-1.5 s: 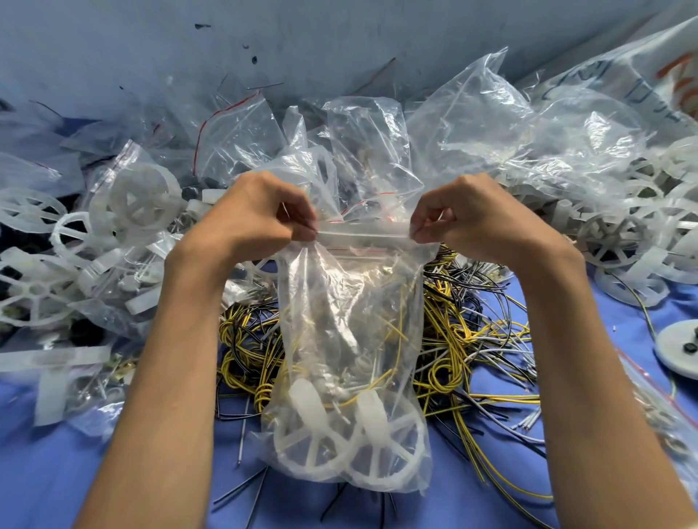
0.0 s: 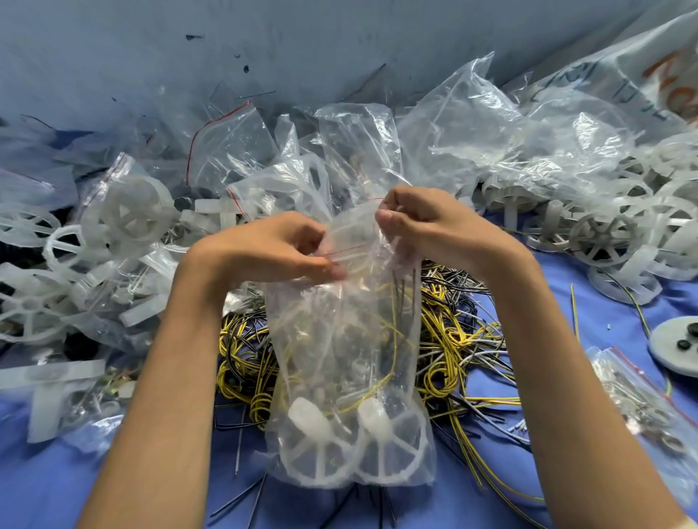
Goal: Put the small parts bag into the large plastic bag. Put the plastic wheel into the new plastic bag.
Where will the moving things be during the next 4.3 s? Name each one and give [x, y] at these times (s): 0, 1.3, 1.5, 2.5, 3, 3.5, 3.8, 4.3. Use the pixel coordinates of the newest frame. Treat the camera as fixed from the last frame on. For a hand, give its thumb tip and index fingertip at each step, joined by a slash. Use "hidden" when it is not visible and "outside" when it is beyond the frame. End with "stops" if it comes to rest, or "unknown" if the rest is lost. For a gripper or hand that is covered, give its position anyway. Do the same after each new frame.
large clear bag filled with wheels and parts: [349, 351] [519, 244] [531, 235] [608, 222] stops
clear zip bag with red seal: [289, 185] [305, 198] [305, 200] [355, 156] [358, 211] [346, 201] [340, 181] [346, 172]
left hand: [350, 284]/[323, 278] [314, 231]/[309, 234] [312, 223]/[299, 210] [288, 158]/[323, 86] [298, 207]/[363, 166] [289, 185]/[319, 137] [289, 180]/[321, 115] [307, 185]/[357, 142]
right hand: [374, 217]/[382, 230] [447, 264]/[460, 237] [499, 231]/[479, 224] [393, 187]/[399, 188] [362, 233]/[363, 188] [348, 233]/[364, 150] [326, 226]/[358, 129] [341, 220]/[355, 177]

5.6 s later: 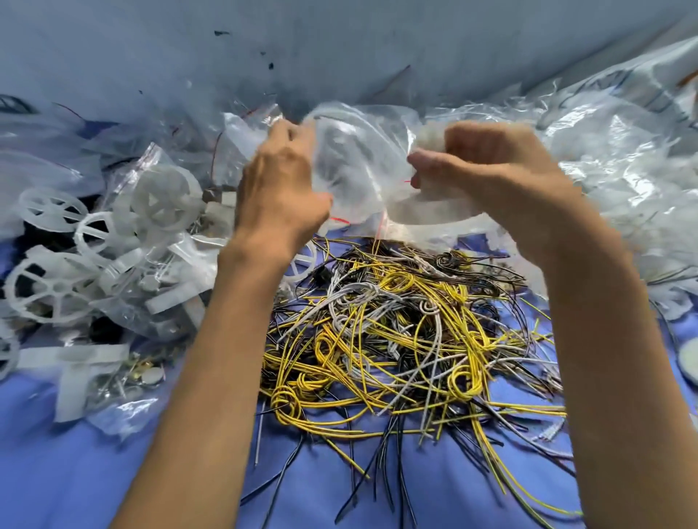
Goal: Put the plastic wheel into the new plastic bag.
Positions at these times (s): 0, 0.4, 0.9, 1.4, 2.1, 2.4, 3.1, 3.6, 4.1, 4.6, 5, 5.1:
clear zip bag with red seal: [351, 175] [381, 197] [394, 195] [448, 222] [413, 191] [397, 205] [390, 234] [370, 217] [365, 236] [367, 236] [367, 232] [361, 225]
white plastic wheel: [431, 199] [417, 212] [422, 213] [414, 207] [404, 199] [383, 236] [390, 245] [366, 233] hidden hidden hidden hidden
white plastic wheel: hidden hidden hidden hidden hidden hidden [290, 227] [300, 166] [354, 214] [362, 236] [363, 238] [367, 251]
left hand: [322, 190]/[312, 124] [381, 224]/[401, 168] [389, 221]/[431, 138] [435, 231]/[471, 165] [383, 188]/[412, 129] [374, 168]/[413, 146] [287, 246]/[304, 229] [315, 111]/[296, 100] [395, 158]/[374, 173] [407, 175]/[381, 164] [402, 170]/[379, 167] [398, 144]/[382, 150]
right hand: [406, 162]/[419, 181] [406, 170]/[390, 183] [415, 180]/[406, 184] [408, 233]/[418, 223] [392, 215]/[412, 152] [379, 220]/[370, 194] [370, 214]/[351, 206] [370, 196]/[381, 189] [355, 186]/[373, 168] [352, 209]/[379, 229] [352, 202]/[358, 217] [351, 217]/[364, 233]

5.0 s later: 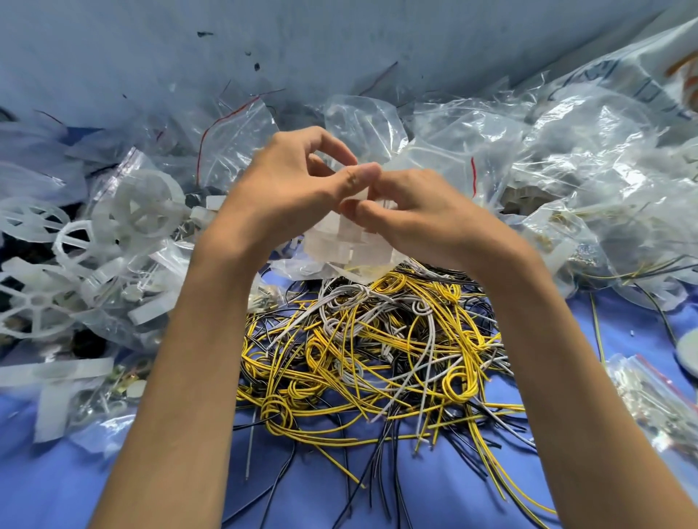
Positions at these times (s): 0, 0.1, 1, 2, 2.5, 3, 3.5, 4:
clear zip bag with red seal: [354, 231] [348, 225] [366, 226] [357, 217] [359, 180] [344, 200] [339, 171] [363, 200]
white plastic wheel: [351, 238] [355, 252] [407, 231] [358, 234] [359, 209] [340, 225] [328, 219] [341, 236]
left hand: [388, 166]/[365, 164] [383, 139]/[367, 146] [402, 246]/[391, 190] [329, 195]/[383, 134] [317, 200]/[340, 118] [293, 185]/[326, 146] [289, 169]/[285, 89] [351, 169]/[359, 135]
right hand: [338, 201]/[345, 217] [337, 217]/[352, 233] [391, 192]/[374, 206] [367, 210]/[367, 198] [341, 233]/[359, 135] [352, 220]/[355, 150] [383, 207]/[370, 196] [411, 267]/[415, 265]

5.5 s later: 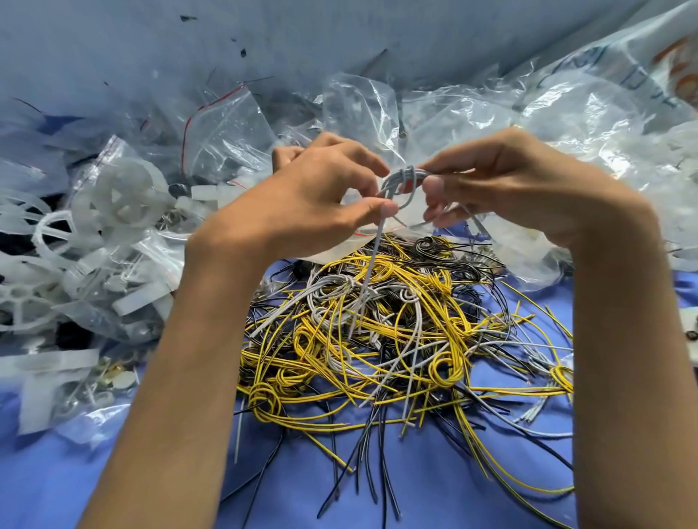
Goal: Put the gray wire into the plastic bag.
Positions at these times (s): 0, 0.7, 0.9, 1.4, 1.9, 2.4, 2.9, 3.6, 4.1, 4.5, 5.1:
clear zip bag with red seal: [344, 224] [324, 224] [317, 226] [294, 228] [261, 251] [335, 243] [340, 229] [343, 230] [339, 217] [333, 216] [330, 231]
white plastic wheel: [333, 240] [316, 241] [315, 242] [299, 239] [286, 251] [319, 263] [324, 255] [326, 259] [317, 250] [312, 248] [318, 263]
knotted gray wire: [399, 188] [392, 195] [385, 198] [395, 168] [395, 143] [386, 150] [369, 153] [370, 193] [343, 214] [339, 210] [343, 227]
left hand: [398, 207]/[379, 226] [363, 191]/[340, 223] [352, 198]/[339, 229] [343, 189]/[328, 226] [280, 225]/[264, 251] [363, 223]/[365, 198] [374, 187]/[387, 186] [362, 173]/[382, 153] [336, 161]/[382, 137] [345, 156]/[378, 134] [333, 193]/[357, 182]
right hand: [424, 189]/[401, 186] [435, 212]/[433, 202] [426, 208]/[422, 204] [419, 149]/[434, 160] [431, 135]/[439, 139] [397, 146]/[413, 144] [376, 152]/[380, 148] [369, 213]/[352, 203] [368, 207]/[334, 190] [368, 192]/[338, 180] [368, 207]/[345, 203]

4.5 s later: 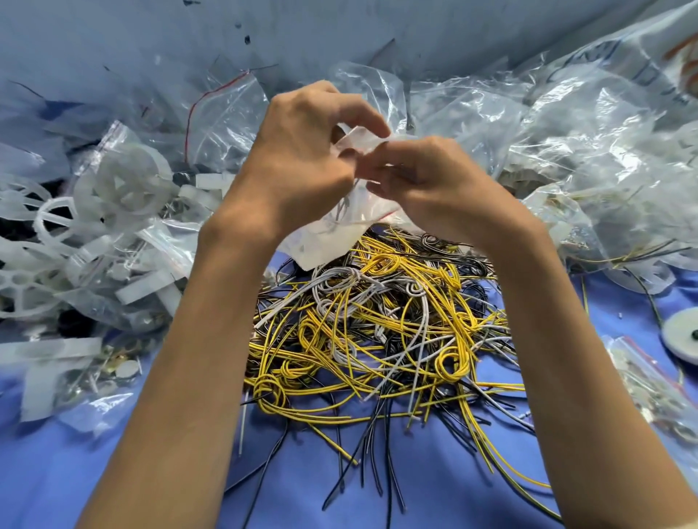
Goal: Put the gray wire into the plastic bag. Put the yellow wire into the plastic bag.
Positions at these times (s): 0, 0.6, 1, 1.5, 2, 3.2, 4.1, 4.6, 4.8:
clear zip bag with red seal: [341, 207] [338, 222] [344, 224] [345, 216] [349, 223] [338, 191] [343, 194] [344, 222] [345, 223]
white plastic wheel: [320, 240] [325, 255] [324, 258] [321, 254] [325, 259] [322, 245] [322, 248] [327, 258] [326, 258]
knotted gray wire: [347, 202] [351, 219] [347, 227] [349, 222] [350, 218] [332, 187] [346, 181] [351, 199] [352, 207]
knotted yellow wire: [382, 263] [382, 263] [382, 263] [382, 263] [382, 263] [382, 263] [396, 203] [424, 177] [434, 159]
left hand: [356, 145]/[390, 124] [343, 184]/[367, 174] [333, 204]/[376, 160] [321, 200]/[353, 163] [328, 220]/[355, 166] [314, 179]/[296, 178] [333, 168]/[333, 125] [406, 185]/[411, 192] [401, 180]/[406, 196]
right hand: [377, 184]/[347, 170] [377, 199]/[354, 194] [348, 200]/[343, 227] [348, 220]/[319, 176] [356, 234]/[361, 204] [397, 214]/[391, 215] [405, 180]/[408, 197] [399, 160]/[418, 184] [409, 133]/[423, 150]

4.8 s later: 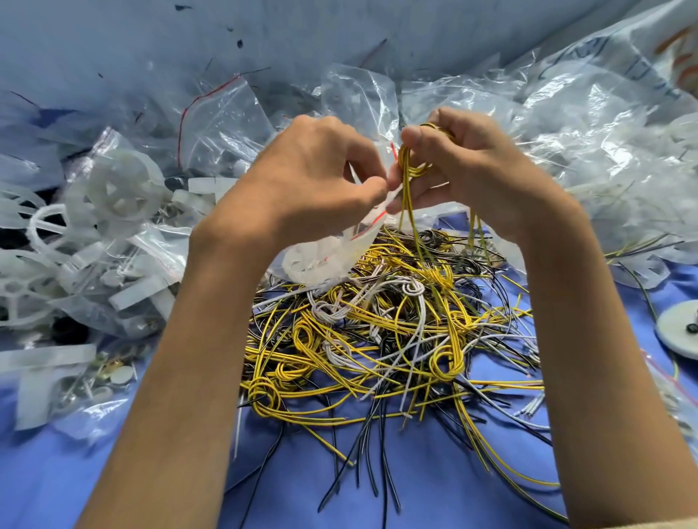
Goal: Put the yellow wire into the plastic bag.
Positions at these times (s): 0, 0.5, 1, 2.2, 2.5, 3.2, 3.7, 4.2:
clear zip bag with red seal: [335, 224] [334, 224] [338, 219] [333, 225] [338, 226] [350, 231] stops
knotted gray wire: [343, 208] [348, 229] [349, 221] hidden hidden hidden hidden hidden
knotted yellow wire: [420, 158] [403, 161] [384, 170] [362, 236] [365, 242] [352, 259] [347, 250] [335, 258]
left hand: [389, 180]/[395, 195] [389, 168]/[394, 146] [370, 155]/[359, 149] [336, 199]/[367, 170] [362, 205]/[374, 175] [362, 222]/[386, 190] [368, 214]/[381, 178] [352, 209]/[377, 171]
right hand: [397, 133]/[411, 150] [380, 145]/[386, 159] [405, 138]/[397, 179] [350, 219]/[331, 214] [340, 223]/[335, 218] [358, 238]/[353, 246] [369, 258]/[349, 224] [334, 279]/[352, 275]

